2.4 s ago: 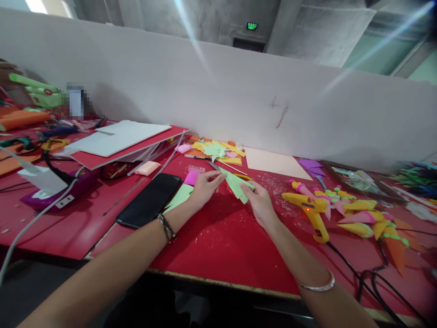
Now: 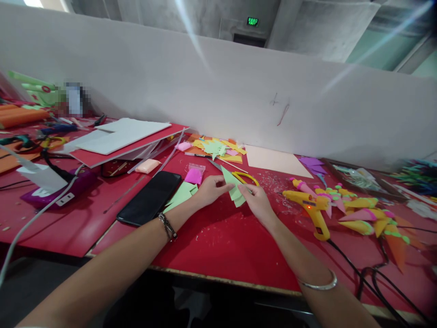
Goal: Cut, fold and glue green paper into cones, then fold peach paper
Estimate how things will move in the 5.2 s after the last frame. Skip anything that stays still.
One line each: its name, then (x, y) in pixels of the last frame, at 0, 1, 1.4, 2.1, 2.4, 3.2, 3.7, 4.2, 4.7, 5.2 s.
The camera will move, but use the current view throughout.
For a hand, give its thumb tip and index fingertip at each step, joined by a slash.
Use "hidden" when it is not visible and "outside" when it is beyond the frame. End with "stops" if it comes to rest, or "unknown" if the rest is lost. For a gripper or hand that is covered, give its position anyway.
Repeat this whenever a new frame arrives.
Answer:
green paper cone: (233, 187) (234, 184) (232, 184) (226, 201) (223, 204) (223, 207) (223, 209) (223, 192) stops
left hand: (234, 186)/(231, 190) (235, 187)/(233, 186) (230, 180)/(224, 188) (233, 185)/(224, 193) (235, 190)/(229, 197) (234, 193)/(228, 200) (235, 195)/(227, 201) (227, 175)/(220, 184) (229, 177)/(222, 184) (229, 178)/(222, 185)
right hand: (239, 185)/(232, 189) (242, 184)/(237, 191) (236, 187)/(232, 195) (233, 193)/(233, 196) (236, 190)/(237, 194) (241, 185)/(239, 189) (248, 181)/(244, 184) (242, 185)/(240, 185) (244, 183)/(240, 193) (236, 191)/(237, 195)

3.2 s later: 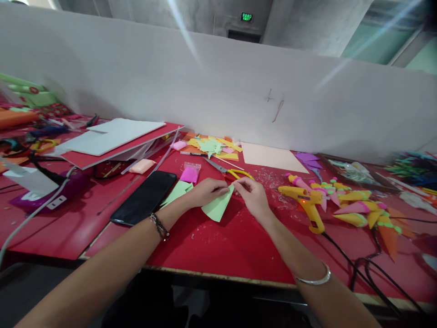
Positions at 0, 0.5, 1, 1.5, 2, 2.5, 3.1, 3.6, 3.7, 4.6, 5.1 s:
green paper cone: (218, 205) (219, 206) (218, 189) (221, 190) (221, 191) (225, 193) (225, 204) (226, 205) (226, 205) (227, 199) (222, 182)
left hand: (229, 190)/(223, 197) (230, 192)/(222, 199) (222, 172)/(214, 182) (223, 174)/(216, 182) (224, 176)/(217, 183) (226, 180)/(219, 186) (222, 176)/(213, 185) (220, 173)/(214, 182) (218, 170)/(212, 180) (217, 167)/(216, 187) (227, 180)/(213, 192)
right hand: (236, 182)/(234, 186) (242, 178)/(239, 181) (236, 182)/(235, 182) (238, 180)/(235, 190) (230, 188)/(232, 192) (233, 183)/(229, 183) (224, 194)/(223, 202) (224, 195)/(223, 202) (224, 196)/(223, 204) (226, 191)/(225, 199) (239, 183)/(231, 178)

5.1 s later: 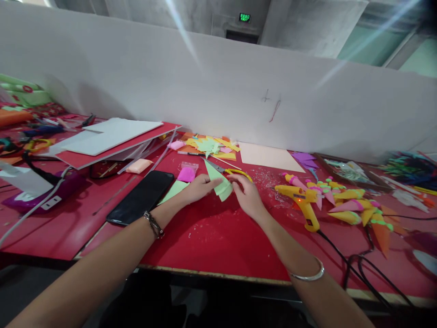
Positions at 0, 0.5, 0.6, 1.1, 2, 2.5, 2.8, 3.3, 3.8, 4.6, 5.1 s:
green paper cone: (218, 181) (207, 168) (207, 168) (201, 160) (192, 132) (199, 139) (205, 140) (205, 141) (212, 146) (208, 149) (171, 140)
scissors with yellow and red handles: (230, 173) (229, 178) (229, 179) (233, 175) (239, 176) (236, 175) (240, 173) (240, 174) (241, 173) (240, 175) (238, 176)
left hand: (224, 180)/(210, 192) (209, 164)/(205, 179) (209, 164)/(205, 180) (208, 158)/(207, 164) (203, 126)/(208, 146) (213, 136)/(213, 157) (220, 140)/(218, 161) (220, 140)/(218, 160) (226, 148)/(222, 167) (224, 149)/(221, 166) (189, 146)/(189, 157)
right hand: (235, 183)/(228, 177) (238, 190)/(237, 181) (238, 192)/(237, 187) (238, 187)/(234, 188) (229, 188)/(236, 188) (230, 188)/(236, 187) (233, 185)/(239, 189) (234, 184)/(242, 193) (234, 185)/(239, 191) (233, 185)/(240, 194) (232, 186)/(240, 195)

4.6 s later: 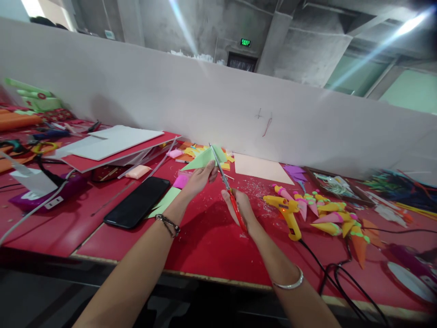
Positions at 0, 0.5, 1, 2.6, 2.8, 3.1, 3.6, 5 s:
green paper cone: (202, 159) (170, 151) (169, 194) (176, 199) (175, 199) (175, 196) (188, 196) (191, 216)
scissors with yellow and red handles: (227, 184) (225, 185) (229, 181) (222, 202) stops
small green paper offcut: hidden (219, 173) (219, 173) (215, 153) (216, 140) hidden hidden hidden
left hand: (216, 160)/(213, 175) (185, 157)/(185, 166) (164, 188)/(178, 184) (171, 211)/(180, 191) (172, 208)/(178, 189) (175, 200)/(177, 191) (189, 201)/(182, 191) (192, 224)/(198, 211)
right hand: (223, 193)/(229, 202) (222, 194)/(229, 202) (226, 191)/(233, 199) (214, 158)/(213, 151) (213, 155)/(213, 141) (198, 183)/(196, 177) (195, 199)/(195, 188) (194, 230)/(188, 227)

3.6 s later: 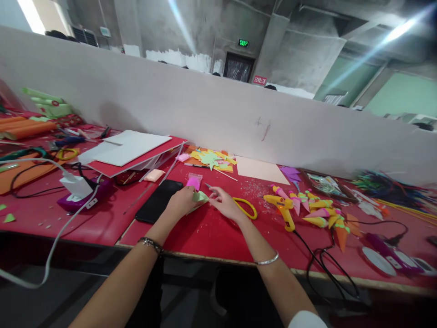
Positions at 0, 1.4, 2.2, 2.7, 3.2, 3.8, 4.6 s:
green paper cone: (201, 197) (206, 213) (208, 212) (207, 211) (206, 210) (204, 229) (202, 228)
left hand: (202, 201)/(195, 193) (207, 220)/(211, 209) (206, 211)/(210, 207) (206, 212)/(208, 204) (205, 211)/(209, 205) (209, 219)/(210, 217) (208, 211)/(208, 215)
right hand: (209, 199)/(208, 190) (209, 224)/(204, 222) (208, 221)/(206, 215) (208, 221)/(206, 214) (206, 222)/(206, 214) (204, 235)/(202, 224) (204, 234)/(201, 225)

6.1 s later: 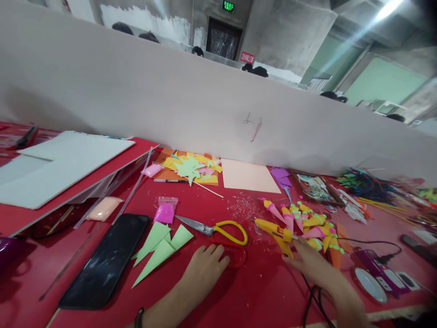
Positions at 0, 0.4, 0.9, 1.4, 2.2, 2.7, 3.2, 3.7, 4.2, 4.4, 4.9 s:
peach paper sheet: (249, 176) (249, 176) (249, 175) (248, 174) (249, 175) (249, 174) (249, 174) (248, 175) (249, 175) (253, 172) (262, 164)
left hand: (223, 266)/(226, 262) (221, 266)/(223, 261) (222, 265)/(224, 262) (221, 266)/(225, 263) (220, 267)/(225, 263) (219, 266)/(225, 263) (219, 266)/(225, 262) (219, 266)/(225, 262) (219, 267)/(224, 262) (219, 265)/(225, 260) (211, 255)/(216, 252)
right hand: (286, 246)/(285, 238) (245, 185)/(249, 181) (225, 183)/(231, 176) (236, 172)/(237, 174) (222, 182)/(229, 170) (231, 189)/(229, 175) (230, 189)/(230, 176) (224, 187)/(228, 176) (231, 181)/(231, 178) unknown

